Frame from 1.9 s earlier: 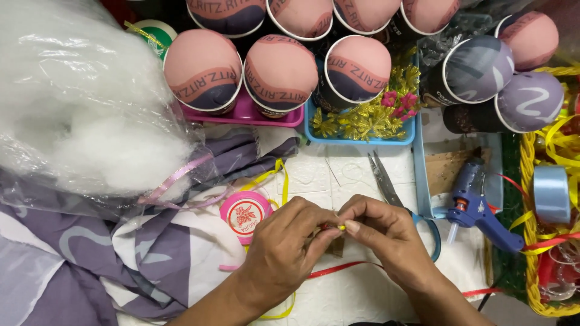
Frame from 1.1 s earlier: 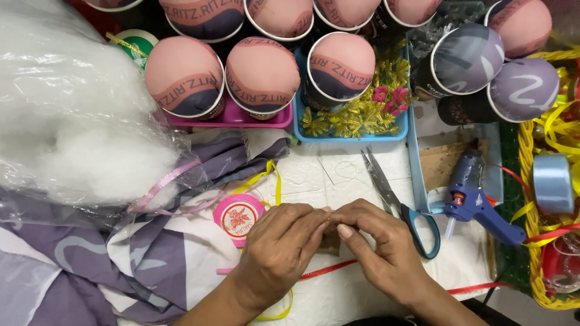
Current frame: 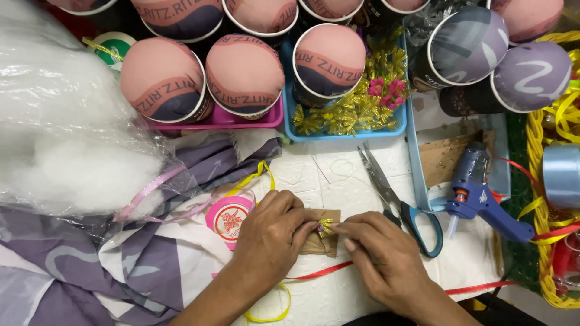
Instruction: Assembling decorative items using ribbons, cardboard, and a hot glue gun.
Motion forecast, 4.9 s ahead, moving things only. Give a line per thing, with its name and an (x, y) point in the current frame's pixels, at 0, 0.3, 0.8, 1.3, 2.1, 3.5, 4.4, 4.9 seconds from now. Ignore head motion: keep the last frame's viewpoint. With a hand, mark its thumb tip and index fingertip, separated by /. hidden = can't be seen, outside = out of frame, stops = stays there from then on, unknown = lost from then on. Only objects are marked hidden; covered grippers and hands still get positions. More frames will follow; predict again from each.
left hand: (316, 221)/(316, 215) (316, 220)/(314, 216) (318, 222)/(310, 220) (312, 223)/(309, 219) (309, 222)/(305, 223) (305, 218)/(300, 231) (315, 221)/(306, 230) (313, 219)/(307, 228)
right hand: (349, 239)/(334, 226) (342, 237)/(324, 222) (339, 235)/(322, 219) (338, 233)/(321, 218) (329, 233)/(324, 224) (326, 229)/(328, 230) (333, 229)/(333, 232) (338, 230)/(337, 235)

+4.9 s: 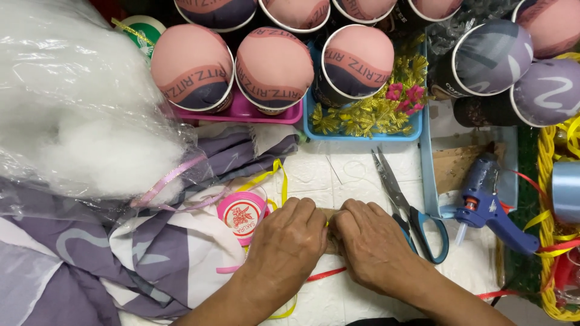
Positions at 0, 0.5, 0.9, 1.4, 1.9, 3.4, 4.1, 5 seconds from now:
tiny yellow ribbon piece: (327, 223) (330, 222) (331, 223) (332, 221) (333, 223) (363, 217) (332, 222) (335, 228)
left hand: (324, 219)/(316, 228) (323, 228)/(319, 222) (322, 228)/(320, 221) (323, 230)/(318, 224) (327, 229)/(323, 220) (314, 221)/(319, 213) (320, 227)/(316, 218) (328, 222)/(318, 226)
right hand: (346, 231)/(344, 236) (349, 227)/(344, 228) (341, 226)/(340, 224) (343, 222)/(341, 223) (341, 224)/(343, 223) (371, 216)/(372, 220) (341, 223)/(344, 226) (346, 229)/(338, 223)

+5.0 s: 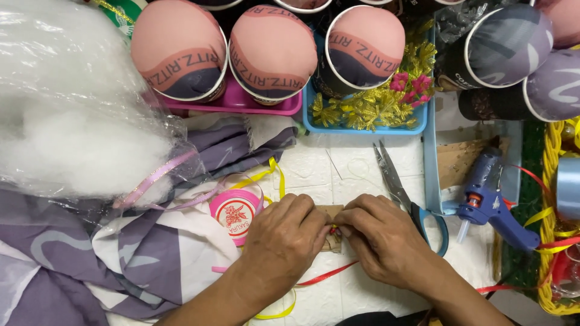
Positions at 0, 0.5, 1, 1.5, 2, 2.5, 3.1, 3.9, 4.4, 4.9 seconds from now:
cardboard square with gold bow ornament: (329, 229) (334, 227) (332, 231) (331, 232) (329, 232) (329, 234) (327, 235) (326, 251) (342, 260) (342, 260)
tiny yellow ribbon piece: (334, 226) (336, 228) (334, 227) (334, 230) (333, 229) (334, 229) (343, 227) (357, 224) (331, 217) (303, 209)
left hand: (327, 220)/(316, 225) (329, 222)/(320, 224) (327, 223)/(321, 223) (326, 227)/(320, 223) (322, 229)/(321, 221) (323, 228)/(318, 224) (320, 222)/(322, 217) (314, 220)/(312, 217) (350, 276)/(341, 249) (306, 217)/(310, 204)
right hand: (346, 228)/(338, 221) (349, 229)/(340, 225) (345, 226)/(343, 225) (348, 230)/(352, 236) (344, 228)/(347, 235) (344, 231)/(349, 233) (344, 227)/(347, 230) (365, 227)/(365, 228) (346, 264)/(343, 259) (359, 225)/(345, 216)

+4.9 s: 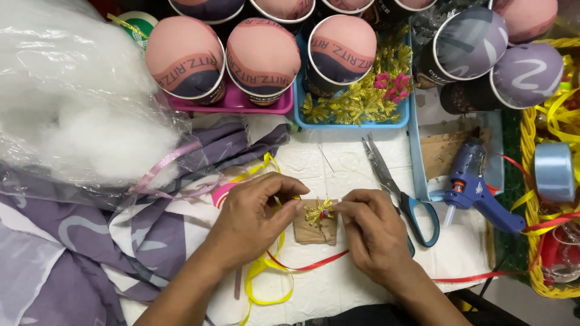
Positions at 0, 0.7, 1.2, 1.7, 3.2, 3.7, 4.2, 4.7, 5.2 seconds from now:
cardboard square with gold bow ornament: (315, 222) (322, 220) (327, 231) (321, 238) (330, 239) (325, 250) (327, 259) (328, 267) (341, 252)
tiny yellow ribbon piece: (297, 197) (305, 187) (310, 180) stops
left hand: (300, 204)/(303, 193) (313, 195)/(318, 189) (324, 219)/(313, 216) (332, 228)/(325, 203) (325, 218)/(324, 222) (326, 223)/(314, 234) (332, 230)/(330, 240) (324, 228)/(322, 233) (333, 231)/(345, 231)
right hand: (350, 212)/(336, 204) (341, 216)/(333, 198) (340, 217)/(337, 215) (343, 216)/(339, 220) (334, 225)/(344, 234) (335, 217)/(344, 234) (340, 223)/(345, 238) (352, 222)/(336, 236) (344, 224)/(352, 239)

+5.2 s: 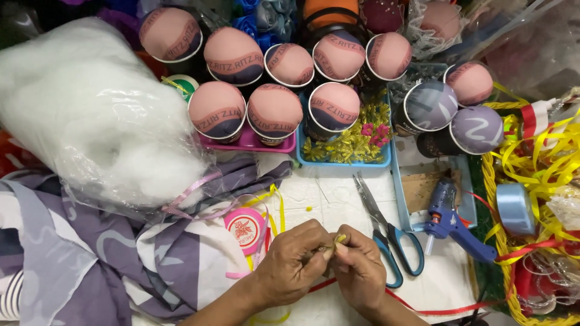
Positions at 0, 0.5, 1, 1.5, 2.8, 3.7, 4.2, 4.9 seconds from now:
cardboard square with gold bow ornament: (331, 247) (331, 251) (325, 248) (327, 247) (325, 246) (317, 248) stops
left hand: (327, 248)/(338, 249) (328, 253)/(333, 258) (325, 249)/(324, 257) (330, 249)/(321, 257) (322, 243)/(310, 251) (311, 243)/(308, 230) (315, 247)/(312, 241) (307, 251)/(305, 240)
right hand: (337, 246)/(344, 261) (341, 250)/(345, 260) (341, 249)/(331, 241) (340, 248)/(340, 254) (332, 249)/(331, 264) (336, 253)/(339, 257) (335, 251)/(331, 246) (470, 251)/(471, 226)

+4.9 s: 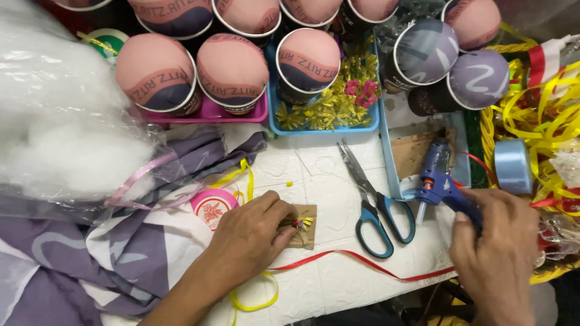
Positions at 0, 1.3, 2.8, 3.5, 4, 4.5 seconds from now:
cardboard square with gold bow ornament: (302, 226) (284, 230) (293, 236) stops
tiny yellow ribbon piece: (289, 184) (289, 184) (289, 184) (307, 205) (310, 208) (310, 209)
blue hot glue gun: (440, 182) (427, 221) (403, 221) (386, 230) (387, 225) (387, 224)
left hand: (292, 230)/(289, 218) (285, 222)/(276, 209) (284, 187)/(280, 184) (299, 200)/(297, 204) (303, 204)/(301, 207) (302, 205)/(301, 208)
right hand: (465, 217)/(467, 191) (428, 247)/(434, 227) (410, 246)/(411, 226) (391, 248)/(397, 251) (398, 249)/(395, 218) (396, 248)/(388, 217)

